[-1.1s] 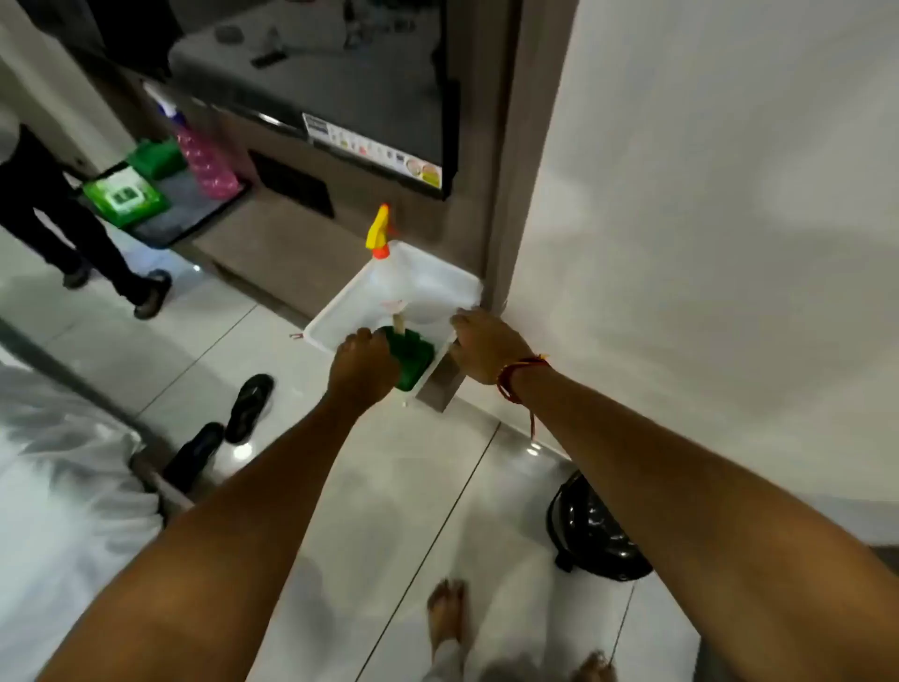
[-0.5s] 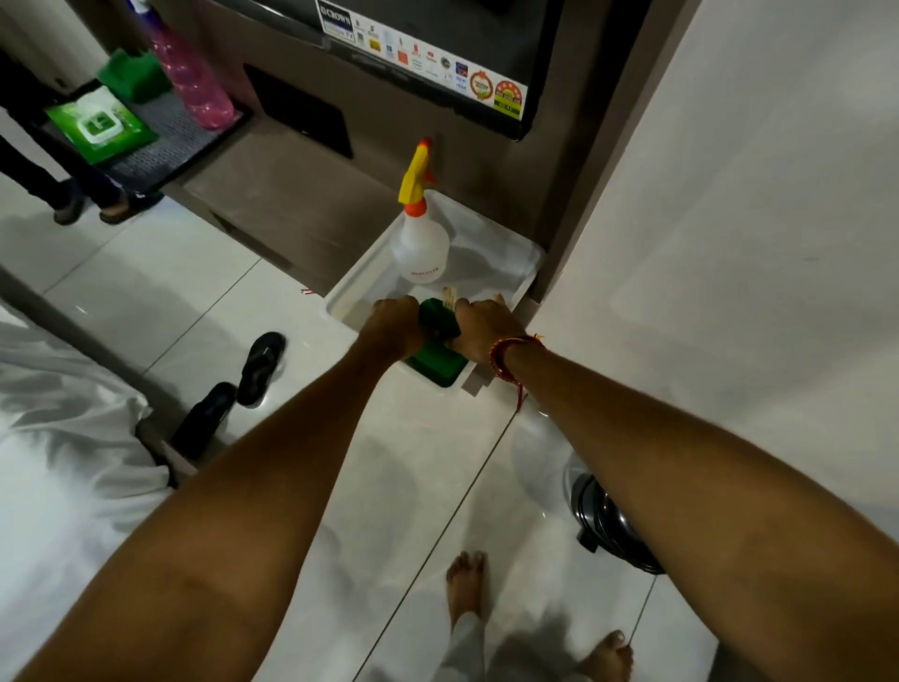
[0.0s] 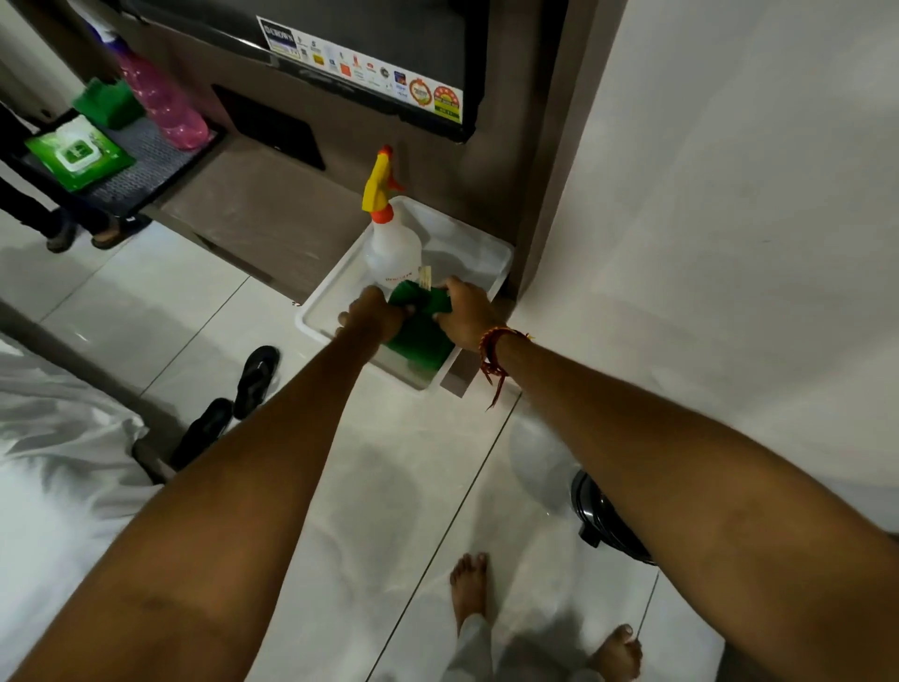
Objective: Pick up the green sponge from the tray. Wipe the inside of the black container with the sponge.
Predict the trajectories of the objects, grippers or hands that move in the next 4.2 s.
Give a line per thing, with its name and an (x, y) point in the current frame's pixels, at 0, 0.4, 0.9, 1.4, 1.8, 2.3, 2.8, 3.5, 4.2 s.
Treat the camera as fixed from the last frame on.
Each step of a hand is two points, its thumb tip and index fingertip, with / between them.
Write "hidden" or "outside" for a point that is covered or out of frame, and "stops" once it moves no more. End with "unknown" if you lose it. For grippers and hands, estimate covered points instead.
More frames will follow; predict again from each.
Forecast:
green sponge cloth with a tag: (420, 325) (548, 300) (674, 505) (673, 532) (670, 522) (675, 506) (679, 496) (673, 524) (660, 484)
left hand: (412, 305)/(388, 304) (539, 281)/(515, 284) (672, 506)/(654, 494) (634, 514)/(622, 475) (631, 513)/(617, 477) (632, 519)/(616, 480) (633, 519)/(619, 480) (638, 520)/(621, 480) (636, 525)/(608, 477)
right hand: (438, 318)/(440, 297) (561, 290)/(566, 270) (688, 507)/(700, 494) (700, 542)/(714, 528) (658, 519)/(689, 517) (658, 507)/(681, 489) (661, 499)/(680, 478) (661, 534)/(674, 504) (641, 487)/(658, 464)

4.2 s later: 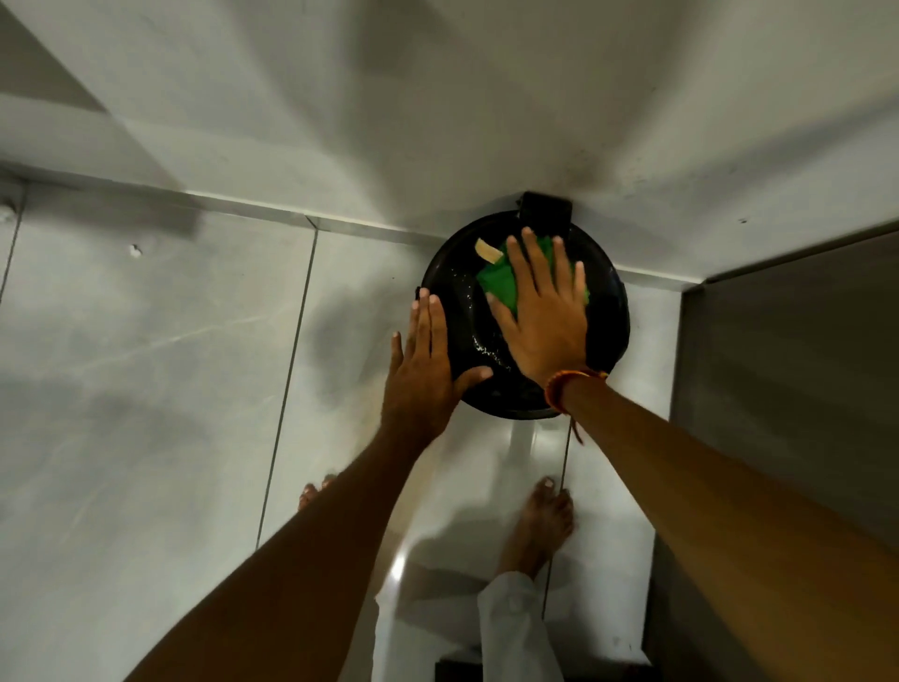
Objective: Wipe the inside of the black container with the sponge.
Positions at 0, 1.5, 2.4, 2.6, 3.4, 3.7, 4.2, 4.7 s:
green sponge cloth with a tag: (523, 278) (499, 333) (493, 336) (488, 262) (569, 370) (568, 308) (620, 354) (578, 302)
left hand: (492, 368)/(432, 302) (494, 406)/(437, 298) (497, 402)/(437, 296) (494, 404)/(437, 297) (494, 405)/(465, 296) stops
right hand: (490, 297)/(512, 243) (487, 361)/(486, 305) (486, 370)/(467, 317) (465, 289)/(475, 238) (553, 396)/(566, 336) (529, 334)/(552, 271) (617, 342)/(658, 322) (545, 313)/(591, 259)

